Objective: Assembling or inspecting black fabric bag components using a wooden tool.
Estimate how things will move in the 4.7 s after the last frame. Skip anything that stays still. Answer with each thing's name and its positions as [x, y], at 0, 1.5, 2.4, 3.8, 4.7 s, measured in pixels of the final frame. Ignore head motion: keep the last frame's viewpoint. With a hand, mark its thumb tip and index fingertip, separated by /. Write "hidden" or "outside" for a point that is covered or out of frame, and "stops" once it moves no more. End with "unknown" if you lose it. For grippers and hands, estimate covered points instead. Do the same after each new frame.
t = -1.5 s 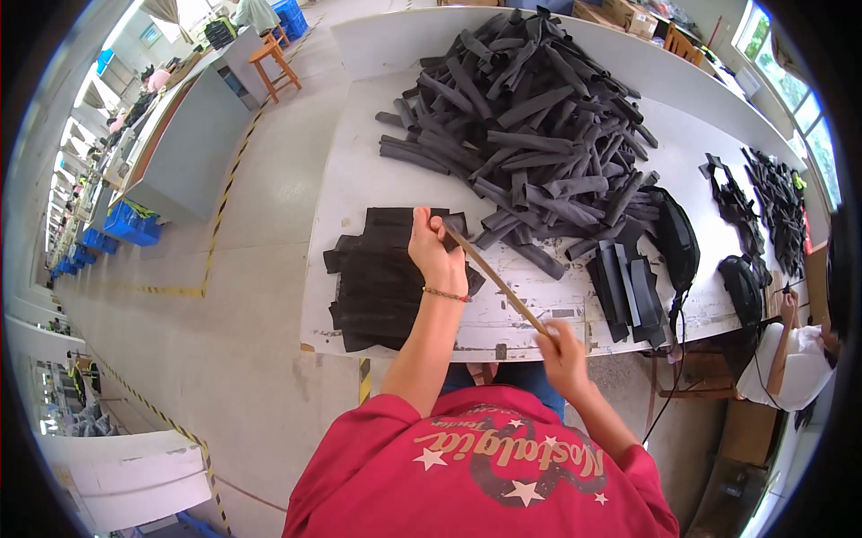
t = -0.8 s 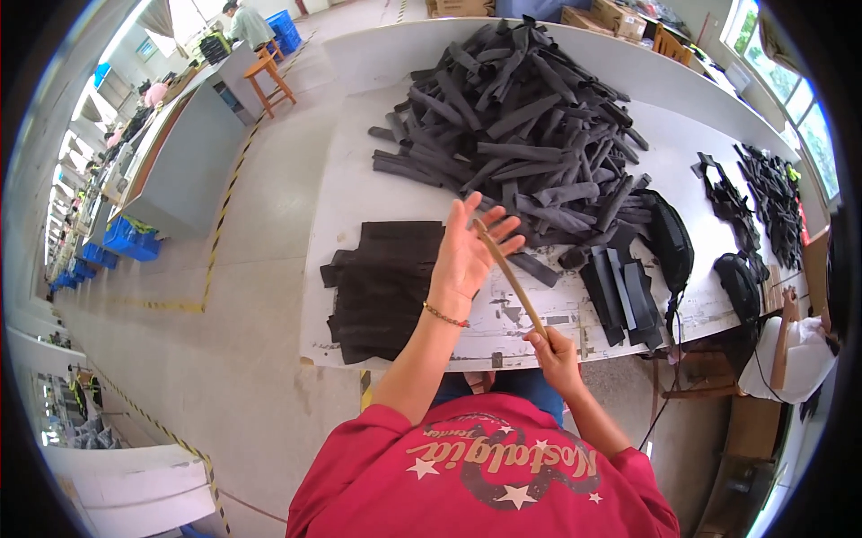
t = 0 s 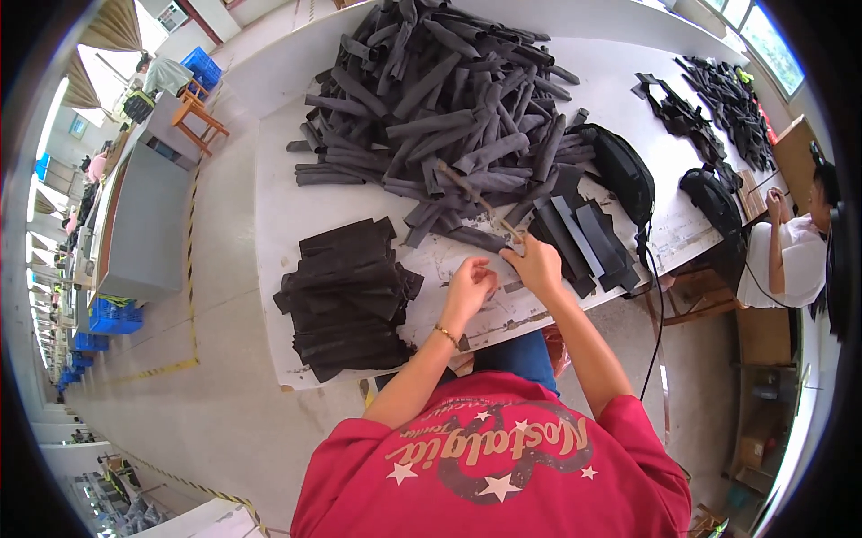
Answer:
wooden stick: [482, 204] [455, 162] [430, 210] [441, 344] [471, 234]
black fabric sleeve: hidden [428, 287] [377, 94] stops
black fabric sleeve: hidden hidden [352, 238] [363, 293] [488, 300]
left hand: [492, 275]/[488, 262] [421, 238]/[428, 233] [365, 244]/[364, 239] [296, 239]/[315, 239] [485, 294]/[484, 264]
right hand: [508, 249]/[519, 245] [457, 247]/[456, 252] [490, 230]/[486, 227] [498, 373]/[500, 372] [506, 292]/[506, 302]

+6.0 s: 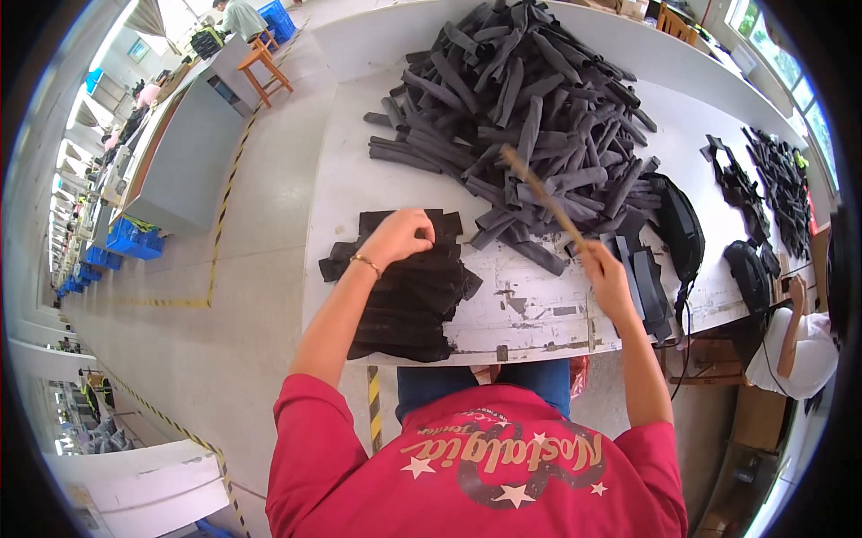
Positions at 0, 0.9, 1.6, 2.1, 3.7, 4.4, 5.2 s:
wooden stick: [547, 199] [541, 257] [547, 275] [486, 266] [542, 325] [484, 195] [518, 159]
black fabric sleeve: [428, 225] [428, 232] [452, 249] [481, 271] [467, 274] [514, 283] [504, 274]
left hand: [428, 247]/[428, 241] [444, 235]/[444, 229] [459, 237]/[460, 232] [463, 243]/[452, 227] [410, 210]/[432, 221] [527, 275]/[529, 262] [509, 235]/[515, 234]
right hand: [588, 253]/[583, 250] [593, 303]/[591, 291] [606, 314]/[604, 300] [524, 312]/[512, 292] [582, 383]/[587, 389] [531, 266]/[532, 263] [534, 250]/[528, 253]

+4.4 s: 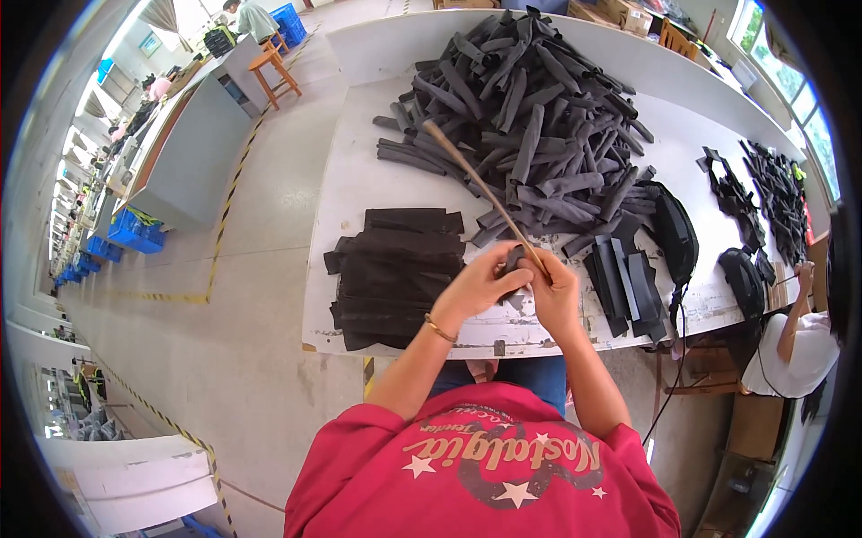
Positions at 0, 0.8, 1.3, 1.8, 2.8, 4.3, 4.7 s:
wooden stick: [486, 192] [518, 159] [613, 102] [511, 246] [465, 239] [553, 263] [502, 200]
black fabric sleeve: [513, 269] [503, 259] [559, 133] stops
black fabric sleeve: hidden hidden hidden [430, 219] [457, 237] [477, 275] [497, 288]
left hand: [526, 268]/[528, 257] [509, 229]/[515, 229] [475, 228]/[477, 230] [430, 210]/[430, 205] [455, 229]/[467, 234] [422, 213]/[438, 223] [493, 255]/[495, 240]
right hand: [529, 260]/[530, 257] [532, 244]/[526, 247] [617, 152]/[612, 153] [556, 284]/[555, 276] [493, 292]/[490, 294] [537, 350]/[548, 329] [524, 276]/[522, 281]

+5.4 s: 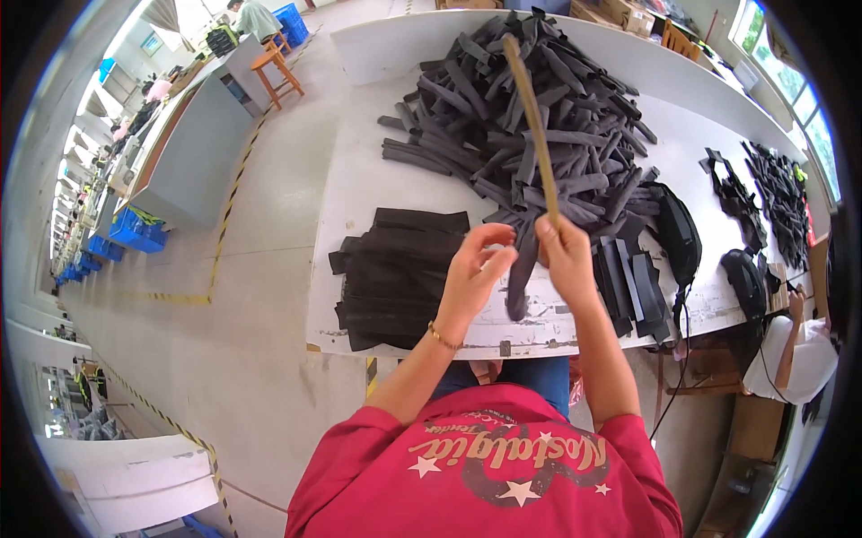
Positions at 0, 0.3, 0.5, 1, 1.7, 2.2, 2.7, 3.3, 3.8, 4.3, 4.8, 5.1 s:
wooden stick: [537, 132] [527, 165] [510, 178] [506, 143] [515, 240] [518, 255] [509, 250] [469, 239] [481, 300] [516, 318] [468, 204] [482, 183]
black fabric sleeve: [521, 272] [503, 276] [501, 278] [507, 248] [525, 146] stops
black fabric sleeve: hidden hidden hidden hidden [435, 224] [436, 225] [438, 222] [471, 246] [459, 253] [463, 265] [478, 260] [502, 283]
left hand: [502, 249]/[505, 240] [485, 232]/[486, 230] [489, 226]/[492, 238] [418, 185]/[432, 190] [434, 203]/[435, 200] [437, 220]/[437, 214] [448, 212]/[449, 208] [457, 232]/[470, 232] [452, 226]/[461, 236] [415, 218]/[428, 227] [428, 218]/[440, 226] [512, 256]/[512, 239]
right hand: [542, 221]/[538, 238] [518, 254]/[523, 260] [516, 260]/[519, 265] [519, 222]/[520, 229] [565, 274]/[564, 267] [565, 293]/[563, 286] [552, 284]/[551, 277] [500, 295]/[503, 294] [498, 338]/[498, 335] [550, 372]/[554, 371] [499, 273]/[506, 263] [516, 247]/[520, 255]

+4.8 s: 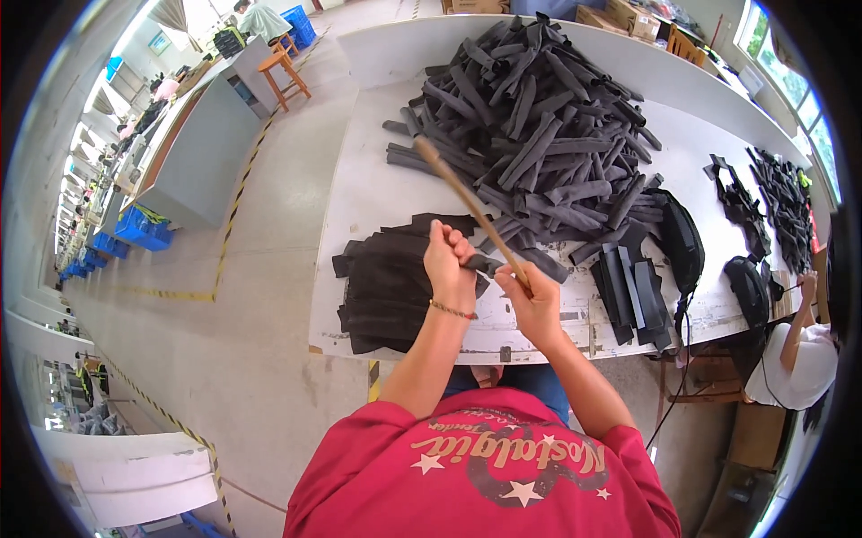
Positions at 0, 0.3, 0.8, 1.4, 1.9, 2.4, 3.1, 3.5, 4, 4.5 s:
wooden stick: [474, 208] [489, 188] [599, 101] [506, 166] [606, 89] [547, 200] [499, 198] [535, 265] [526, 285] [469, 263]
black fabric sleeve: [482, 265] [506, 289] [558, 251] [507, 264] [578, 150] hidden hidden hidden hidden hidden
black fabric sleeve: hidden hidden [464, 213] [464, 213] [464, 213] [475, 200] [501, 264] [429, 232] [444, 233] [467, 286]
left hand: [434, 222]/[446, 230] [516, 262]/[517, 245] [538, 338]/[546, 349] [500, 235]/[507, 236] [474, 212]/[468, 207] [475, 216]/[475, 211] [483, 254]/[504, 266] [436, 220]/[441, 222] [444, 218]/[447, 221] [478, 275]/[491, 273]
right hand: [503, 278]/[510, 268] [521, 253]/[524, 260] [581, 171]/[579, 184] [520, 249]/[523, 251] [602, 145]/[608, 142] [565, 255]/[564, 258] [514, 267]/[511, 272] [577, 327]/[563, 324] [566, 339]/[555, 339] [514, 315]/[509, 298]

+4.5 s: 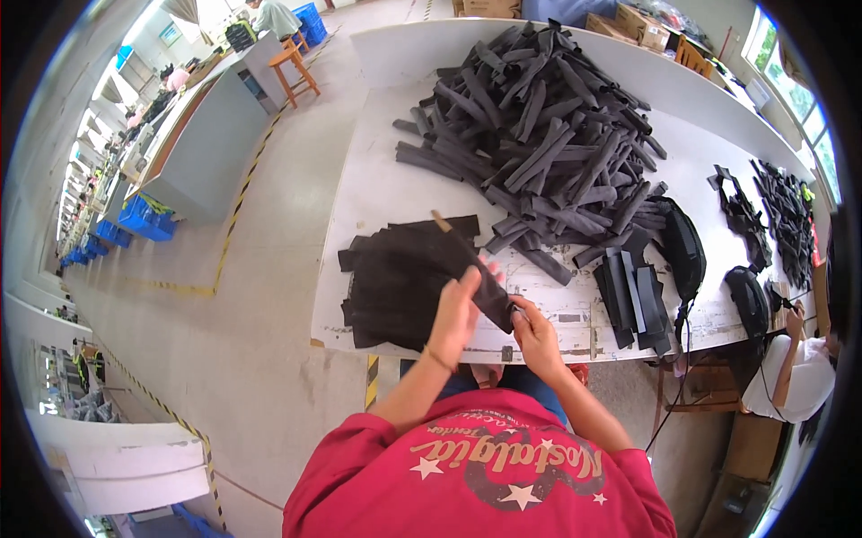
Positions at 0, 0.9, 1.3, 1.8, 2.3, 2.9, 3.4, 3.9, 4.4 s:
wooden stick: [474, 262] [519, 326] [511, 343] [492, 313] [466, 275] [626, 181] [519, 204] [586, 135] [527, 272]
black fabric sleeve: [477, 278] [482, 277] [464, 264] [445, 279] [483, 309] [538, 276] [503, 292] hidden hidden
black fabric sleeve: hidden [438, 226] [438, 226] [438, 226] [438, 226] [438, 226] [438, 226] [438, 226] [467, 225]
left hand: [483, 274]/[495, 273] [427, 232]/[456, 226] [470, 246]/[483, 252] [415, 220]/[432, 223] [462, 235]/[472, 247] [536, 311]/[539, 323] [511, 264]/[511, 252] [461, 226]/[456, 225] [461, 235]/[463, 232]
right hand: [516, 316]/[512, 299] [545, 369]/[540, 381] [539, 390]/[537, 403] [539, 414]/[540, 420] [499, 342]/[500, 335] [579, 243]/[568, 247] [519, 282]/[526, 294] [598, 200]/[592, 195] [577, 312]/[571, 307]

